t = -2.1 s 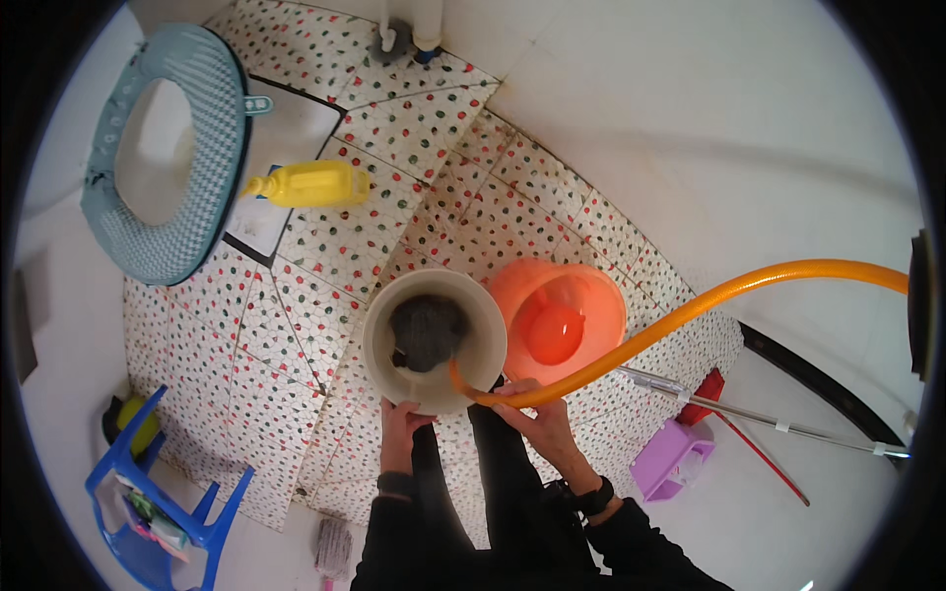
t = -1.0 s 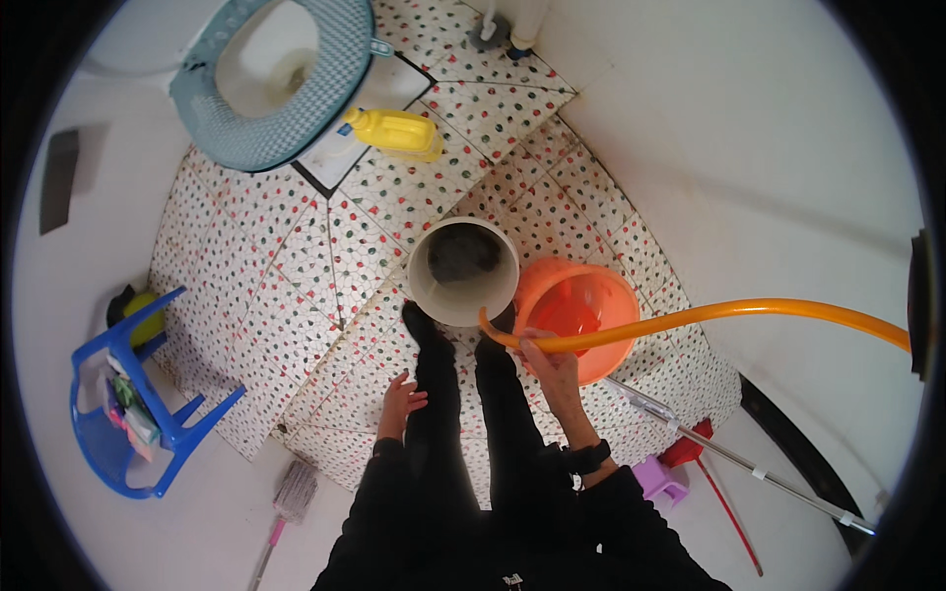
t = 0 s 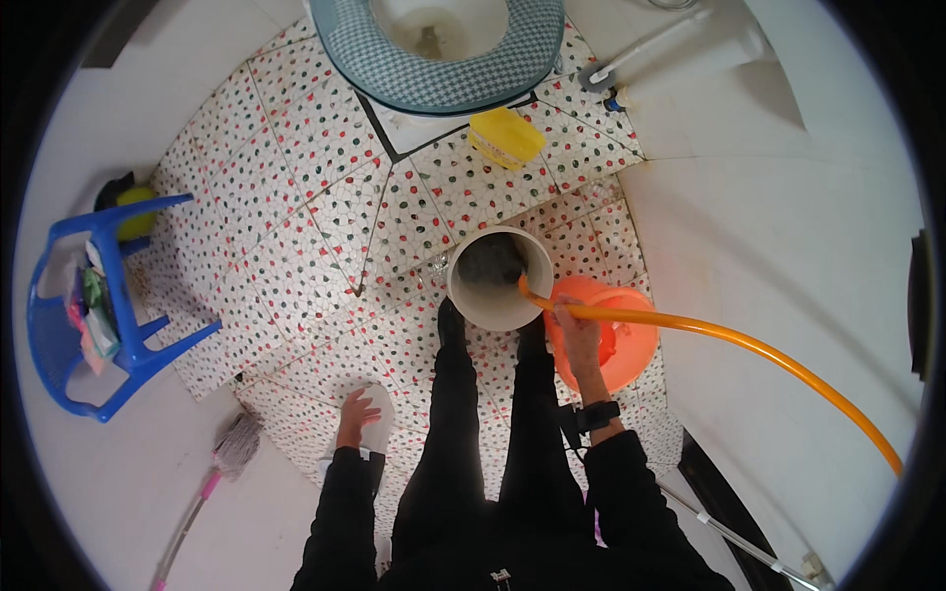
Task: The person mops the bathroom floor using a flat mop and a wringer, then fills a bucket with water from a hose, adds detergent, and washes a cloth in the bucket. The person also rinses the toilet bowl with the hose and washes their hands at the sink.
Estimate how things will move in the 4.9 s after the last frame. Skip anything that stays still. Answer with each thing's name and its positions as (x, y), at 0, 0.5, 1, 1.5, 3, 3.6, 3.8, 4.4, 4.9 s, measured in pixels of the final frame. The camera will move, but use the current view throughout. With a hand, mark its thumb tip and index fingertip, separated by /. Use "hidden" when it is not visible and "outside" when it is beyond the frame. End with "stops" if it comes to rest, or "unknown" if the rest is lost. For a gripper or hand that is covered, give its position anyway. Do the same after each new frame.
orange hose: (732, 337) (715, 339) (708, 332) (732, 345) stops
yellow detergent bottle: (506, 137) (506, 137) (503, 132) (515, 287) (500, 362) (509, 361) (512, 358) (512, 357) (516, 351)
left hand: (368, 396)/(363, 386) (482, 198)/(482, 196) (521, 136)/(519, 135) (527, 317)/(523, 313) (516, 394)/(503, 388) (533, 406)/(514, 402) (536, 406)/(519, 400) (538, 403)/(520, 396) (539, 398)/(522, 391)
right hand: (559, 307)/(559, 296) (597, 285)/(591, 281) (598, 292)/(592, 287) (571, 319)/(564, 314) (502, 339)/(515, 332) (508, 361)/(528, 341) (509, 359)/(530, 336) (508, 354)/(531, 332) (517, 358)/(538, 329)

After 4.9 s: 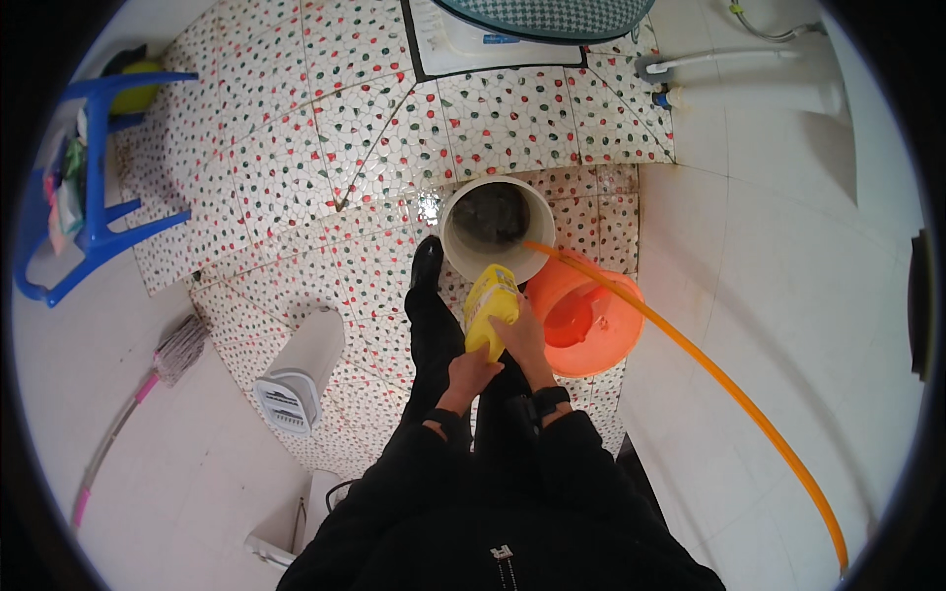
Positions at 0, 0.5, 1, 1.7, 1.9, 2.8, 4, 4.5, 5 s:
yellow detergent bottle: (491, 310) (489, 307) (489, 304) (494, 301) (491, 301) (484, 282) (489, 321) stops
left hand: (502, 366)/(486, 354) (502, 364)/(485, 349) (501, 363)/(485, 348) (504, 361)/(488, 346) (502, 360)/(485, 346) (482, 326)/(477, 319) (500, 376)/(484, 365) stops

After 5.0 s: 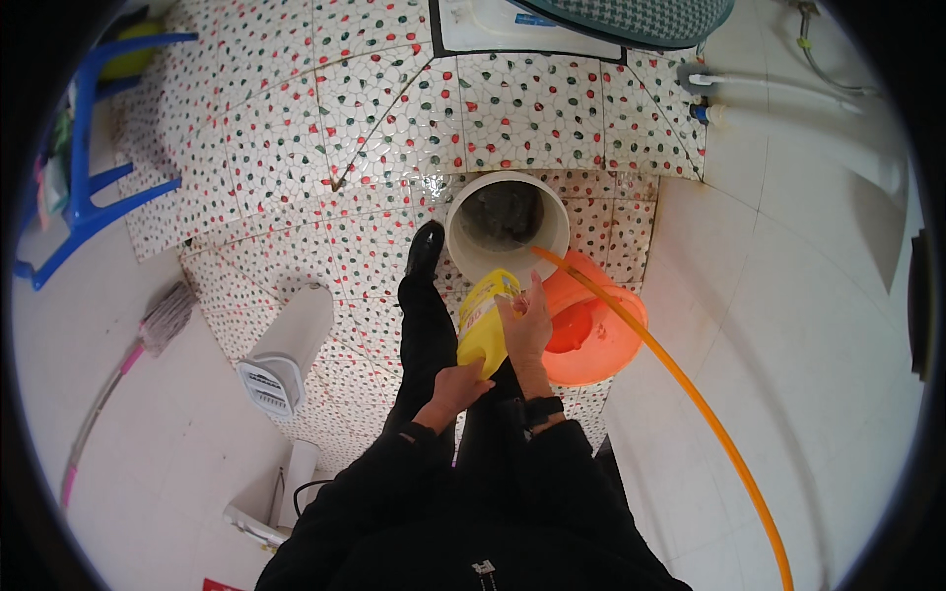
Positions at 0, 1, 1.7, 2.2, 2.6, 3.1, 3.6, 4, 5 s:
yellow detergent bottle: (485, 319) (486, 313) (482, 310) (481, 314) (393, 304) (319, 149) stops
grey cloth: (503, 213) (503, 213) (503, 213) (503, 213) (503, 213) (503, 213) (502, 222) (507, 230) (509, 235)
left hand: (493, 384)/(478, 367) (494, 376)/(479, 357) (499, 362)/(484, 342) (495, 372)/(477, 353) (394, 338)/(398, 337) (309, 176)/(313, 165) (380, 237)/(356, 220) (436, 240)/(421, 219) (444, 235)/(442, 221)
right hand: (503, 303)/(532, 276) (511, 303)/(537, 272) (525, 284)/(536, 254) (513, 288)/(527, 259) (536, 259)/(552, 239) (520, 230)/(540, 211) (487, 226)/(498, 221) (534, 254)/(545, 260) (507, 260)/(512, 261)

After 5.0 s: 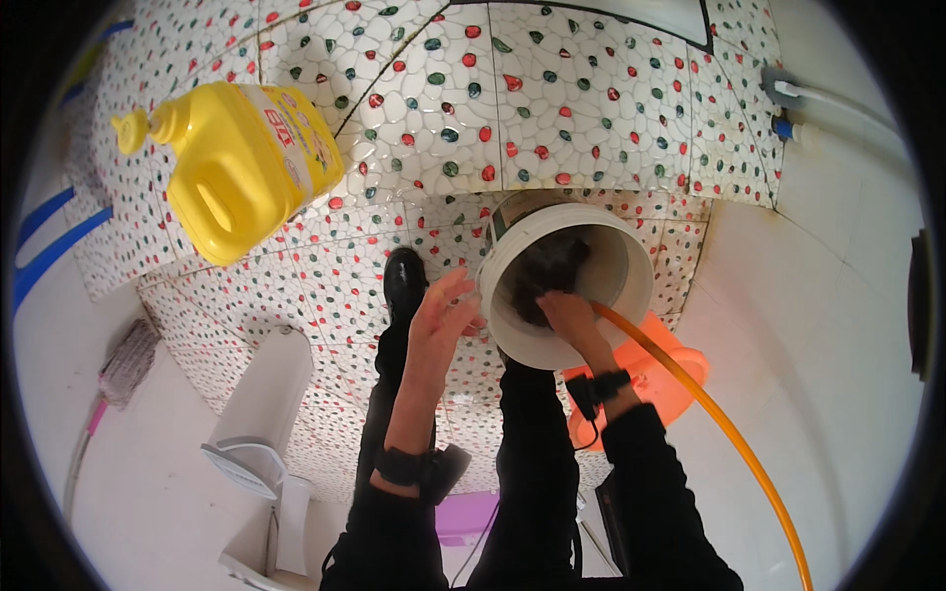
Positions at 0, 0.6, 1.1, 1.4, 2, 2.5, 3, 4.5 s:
dark brown cloth: hidden hidden (540, 277) (533, 292) (536, 270) (522, 272) (583, 350) (549, 260)
left hand: (472, 300)/(463, 270) (475, 294)/(468, 266) (476, 294)/(469, 265) (490, 293)/(487, 269) (487, 294)/(482, 266) (477, 293)/(476, 268) (487, 288)/(491, 267) (508, 298)/(513, 268)
right hand: (540, 305)/(545, 305) (589, 273)/(591, 244) (541, 272)/(546, 257) (553, 313)/(559, 318) (571, 283)/(560, 255) (523, 283)/(527, 267) (598, 381)/(601, 367) (584, 338)/(587, 334)

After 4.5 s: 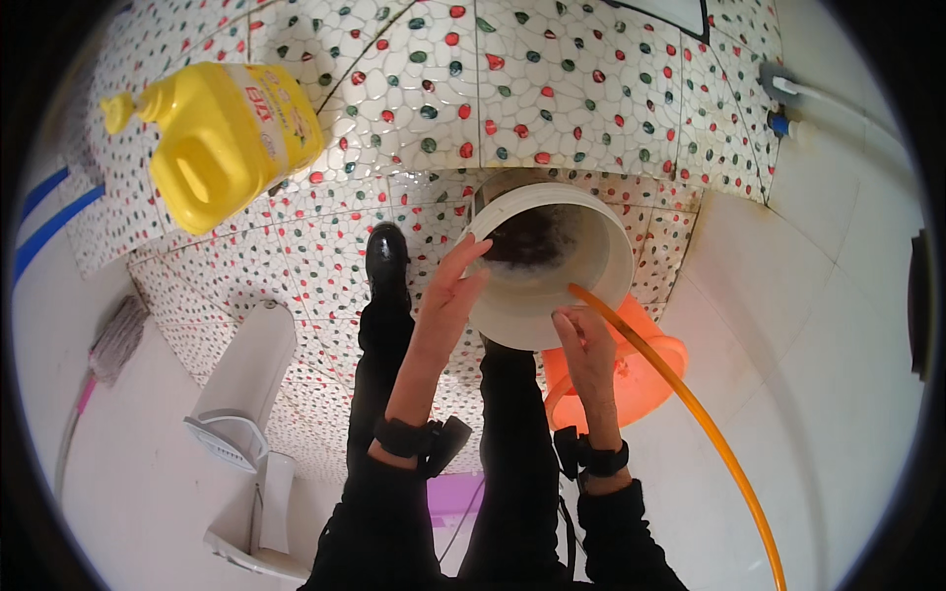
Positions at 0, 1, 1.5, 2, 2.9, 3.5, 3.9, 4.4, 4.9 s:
grey cloth: (524, 241) (524, 241) (524, 241) (524, 241) (542, 310) (552, 356) (552, 358) (570, 384) (602, 399)
dark brown cloth: (523, 238) (511, 257) (541, 288) (563, 301) (510, 263) (501, 261) (492, 260) stops
left hand: (480, 275)/(487, 245) (409, 236)/(436, 219) (428, 239)/(447, 222) (425, 239)/(445, 223) (427, 243)/(443, 228) (524, 328)/(528, 300) (539, 340)/(557, 326) (544, 403)/(555, 370) (593, 408)/(601, 361)
right hand: (559, 320)/(563, 315) (505, 247)/(515, 232) (545, 359)/(569, 350) (567, 369)/(587, 361) (531, 264)/(535, 251) (572, 448)/(576, 445) (549, 396)/(566, 381) (624, 335)/(628, 314) (563, 500)/(559, 467)

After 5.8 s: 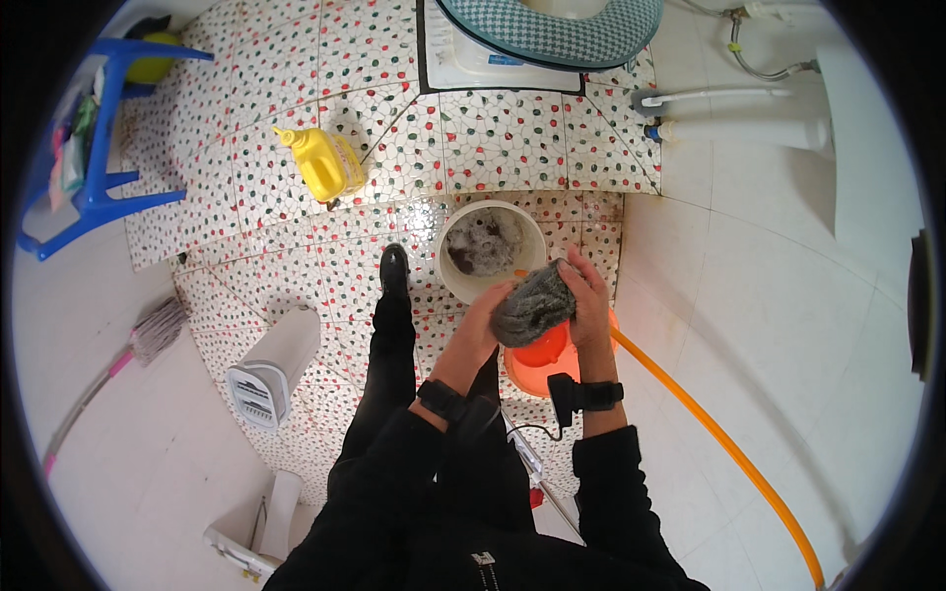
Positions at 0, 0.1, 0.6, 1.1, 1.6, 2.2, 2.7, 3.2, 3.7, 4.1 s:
grey cloth: (534, 304) (539, 297) (484, 313) (512, 310) (532, 277) (568, 281) (493, 232) stops
left hand: (504, 283)/(521, 279) (494, 290)/(509, 285) (504, 280)/(512, 268) (499, 294)/(510, 287) (463, 276)/(468, 272) (466, 281)/(476, 271) (378, 271)/(394, 257) (443, 332)/(445, 314) (479, 387)/(476, 379) (492, 348)/(490, 345)
right hand: (568, 266)/(563, 252) (572, 272)/(572, 256) (494, 298)/(498, 290) (547, 262)/(549, 254) (628, 307)/(627, 286) (691, 356)/(691, 337) (583, 388)/(581, 365) (531, 442)/(541, 431) (540, 389)/(538, 380) (514, 315)/(515, 306)

